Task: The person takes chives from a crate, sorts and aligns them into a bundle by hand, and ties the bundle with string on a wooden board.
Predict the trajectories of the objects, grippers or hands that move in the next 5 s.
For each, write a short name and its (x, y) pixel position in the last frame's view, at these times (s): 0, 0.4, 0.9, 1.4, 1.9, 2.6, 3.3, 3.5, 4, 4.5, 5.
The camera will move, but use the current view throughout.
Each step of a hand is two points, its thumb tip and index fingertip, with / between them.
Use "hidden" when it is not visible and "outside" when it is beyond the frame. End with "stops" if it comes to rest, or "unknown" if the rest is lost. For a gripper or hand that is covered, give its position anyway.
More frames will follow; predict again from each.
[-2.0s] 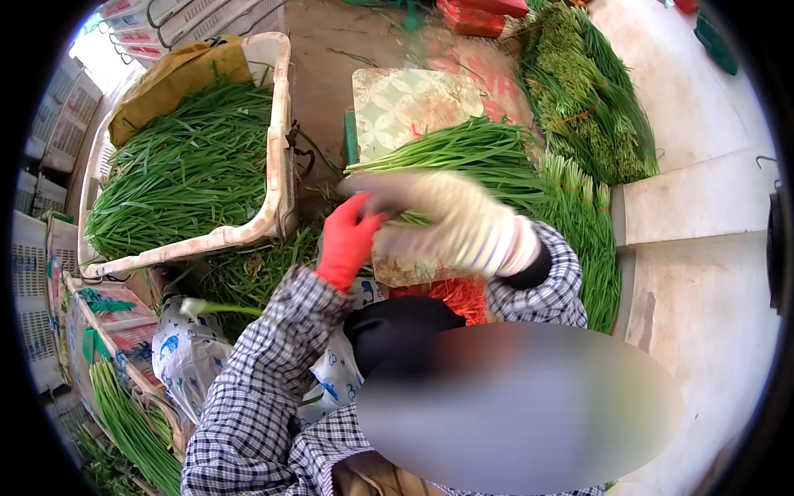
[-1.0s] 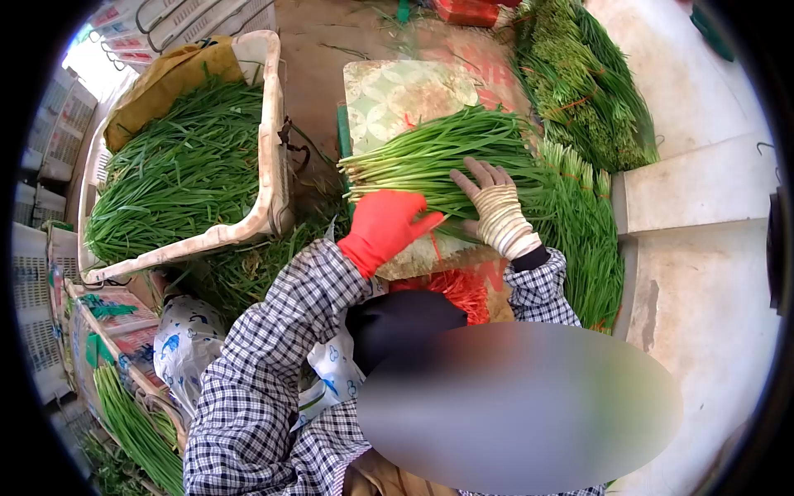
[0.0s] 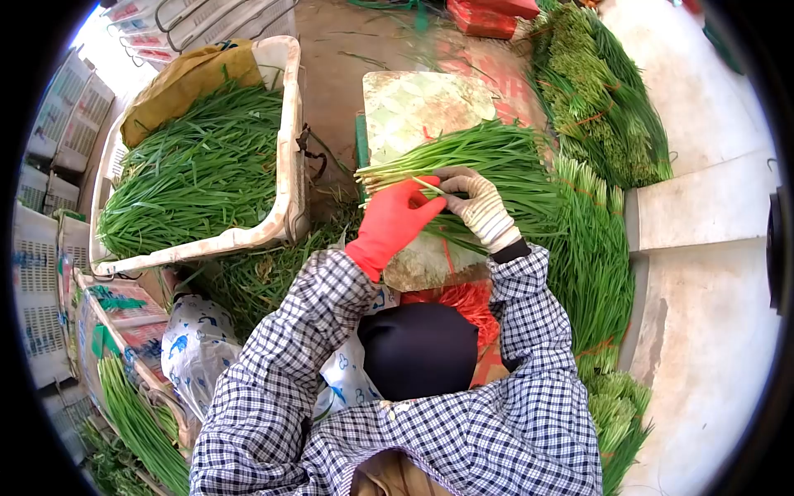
white plastic crate of chives: (198, 161) (198, 161) (198, 161) (198, 161) (198, 161) (157, 206) (120, 210) (131, 343) stops
bunch of green chives: hidden hidden hidden hidden hidden (162, 144) (166, 89) (179, 76) (75, 133) (181, 419) (287, 398)
single chive stalk: (437, 190) (436, 192) (173, 295) hidden hidden hidden hidden hidden hidden hidden hidden
left hand: (437, 204)/(434, 189) (430, 194)/(426, 193) (113, 354)/(120, 349) (289, 363)/(278, 323) (150, 237)/(148, 230) (156, 242)/(155, 252) (153, 237)/(149, 229) (145, 207)/(116, 186) (86, 180)/(82, 159) (119, 386)/(132, 351) (271, 400)/(265, 373)
right hand: (440, 201)/(439, 188) (441, 201)/(442, 192) (427, 214)/(410, 194) (422, 207)/(415, 164) (155, 206)/(136, 148) (172, 150)/(171, 113) (179, 102)/(174, 90) (196, 103)/(186, 87) (92, 134)/(98, 123) (162, 413)/(164, 383) (274, 376)/(281, 350)

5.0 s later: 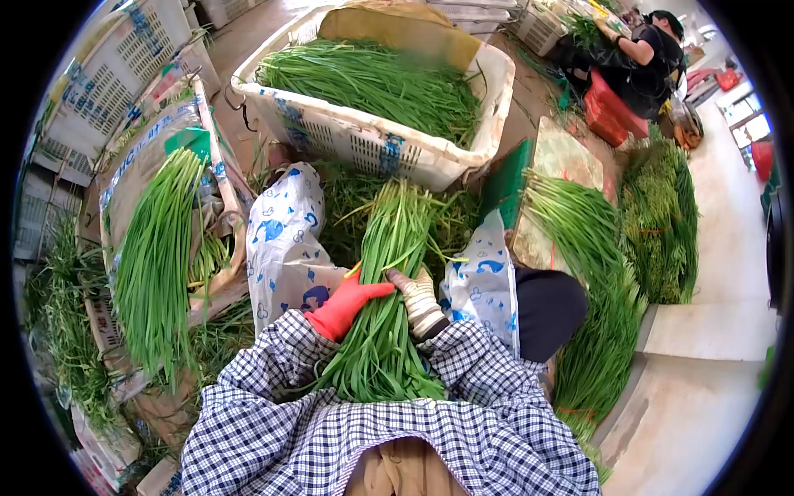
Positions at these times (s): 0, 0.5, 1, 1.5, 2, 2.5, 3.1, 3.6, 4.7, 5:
bunch of green chives: (387, 295) (383, 259) (399, 180) (329, 242) (300, 285) (330, 289) (330, 303) (340, 315) (347, 319) (344, 321)
left hand: (390, 281)/(388, 259) (389, 203)/(388, 203) (395, 267)/(310, 160) (290, 346)/(261, 272) (262, 339)/(249, 280) (264, 339)/(262, 298) (259, 341)/(272, 310) (265, 334)/(274, 314) stops
right hand: (386, 269)/(398, 255) (402, 196)/(396, 210) (396, 213)/(381, 180) (448, 143)/(424, 143) (377, 267)/(382, 183) (503, 194)/(486, 182) (416, 218)/(408, 210) (351, 258)/(352, 255) (383, 264)/(370, 256) (357, 253)/(351, 246)

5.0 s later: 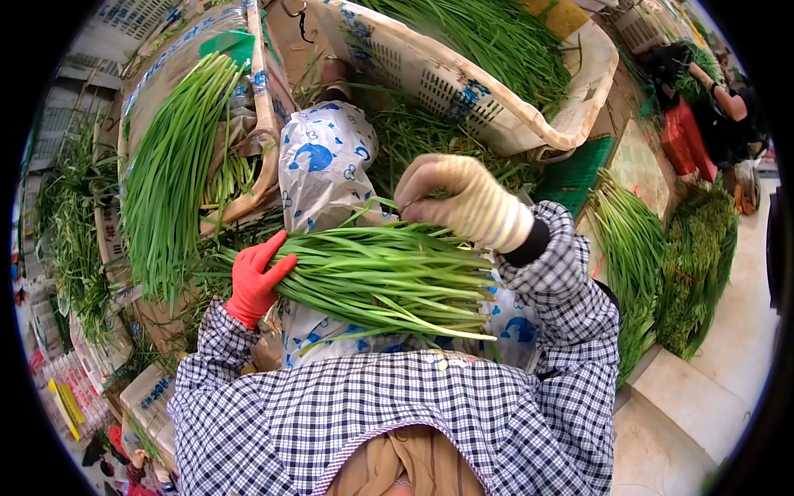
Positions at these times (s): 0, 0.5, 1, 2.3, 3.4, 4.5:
bunch of green chives: (370, 275) (372, 277) (369, 278) (348, 258) (332, 180) (359, 237)
left hand: (283, 273)/(294, 254) (281, 274)/(297, 256) (282, 275)/(295, 250) (283, 277)/(295, 235) (257, 323)/(273, 262) (300, 356)/(317, 307)
right hand: (409, 218)/(406, 208) (464, 238)/(431, 229) (492, 181)/(477, 180) (623, 254)/(591, 212) (522, 164)/(447, 146) (451, 223)/(450, 204)

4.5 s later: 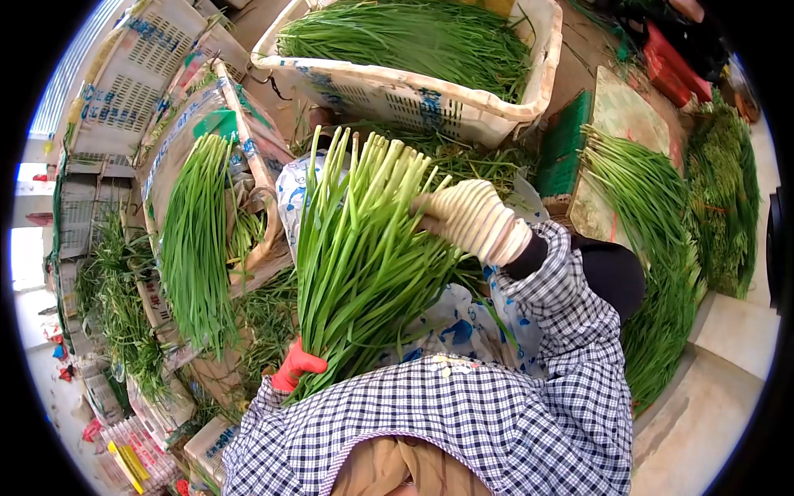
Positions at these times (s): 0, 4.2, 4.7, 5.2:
right hand: (421, 223)/(418, 206) (399, 210)/(368, 168) (454, 174)/(440, 171) (386, 249)/(405, 199)

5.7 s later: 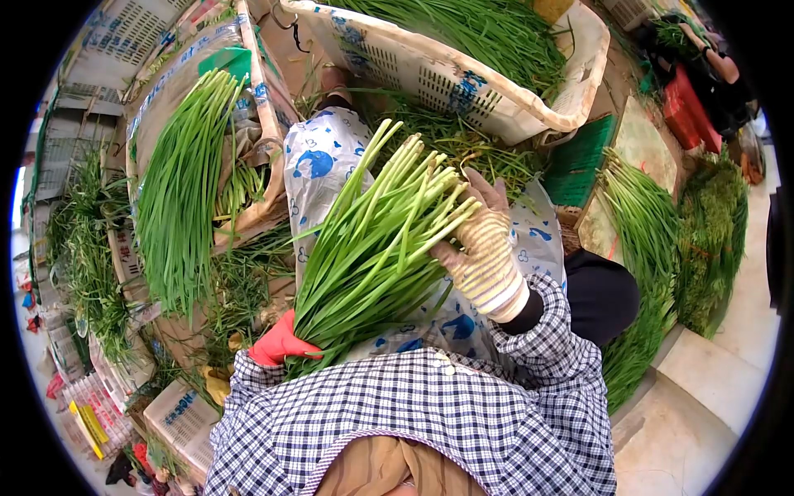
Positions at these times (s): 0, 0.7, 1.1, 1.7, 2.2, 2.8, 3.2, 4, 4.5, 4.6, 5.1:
bunch of green chives: (372, 254) (372, 247) (381, 251) (379, 271) (392, 261) (389, 273) (382, 276) (386, 268) (404, 273) (407, 295) (387, 301)
left hand: (322, 359)/(336, 313) (320, 359)/(332, 311) (326, 359)/(339, 307) (334, 363)/(339, 308) (335, 360)/(341, 310) (340, 360)/(341, 302) (339, 362)/(341, 303) (335, 362)/(344, 312) (339, 357)/(345, 315) (325, 346)/(346, 315) (314, 330)/(348, 307)
right hand: (430, 242)/(425, 214) (472, 169)/(464, 148) (486, 155)/(481, 121) (415, 237)/(404, 222) (555, 166)/(552, 126) (451, 250)/(430, 232) (407, 243)/(411, 233) (447, 319)/(439, 301) (551, 174)/(548, 157) (545, 174)/(542, 163) (420, 292)/(455, 284)

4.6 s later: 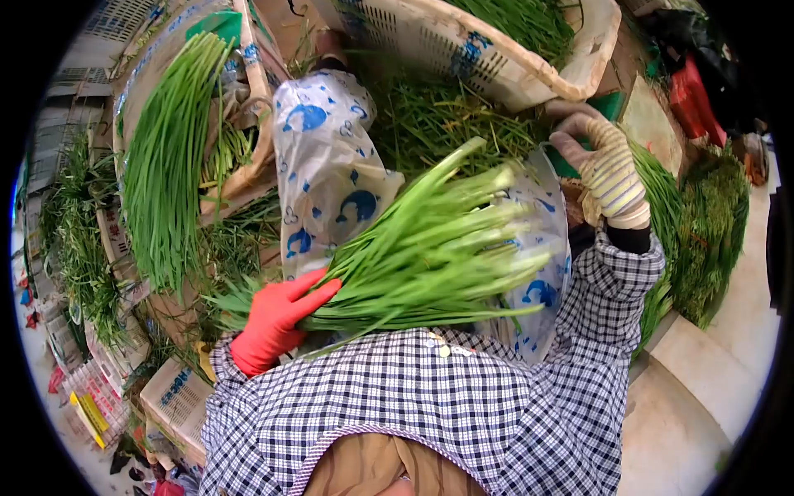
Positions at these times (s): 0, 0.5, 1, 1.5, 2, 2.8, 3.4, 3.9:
bunch of green chives: (403, 263) (382, 270) (391, 264) (393, 264) (395, 262) (395, 255) (345, 197) (357, 203)
left hand: (315, 319)/(336, 284) (303, 302)/(339, 276) (306, 305)/(337, 274) (306, 307)/(334, 275) (322, 305)/(334, 272) (317, 303)/(329, 265) (298, 317)/(312, 281) (310, 322)/(318, 278)
right hand: (556, 138)/(553, 126) (418, 260)/(455, 252) (493, 216)/(472, 222) (479, 231)/(465, 222) (441, 232)/(431, 223) (581, 136)/(584, 106) (495, 192)/(488, 195) (505, 155)/(431, 141)

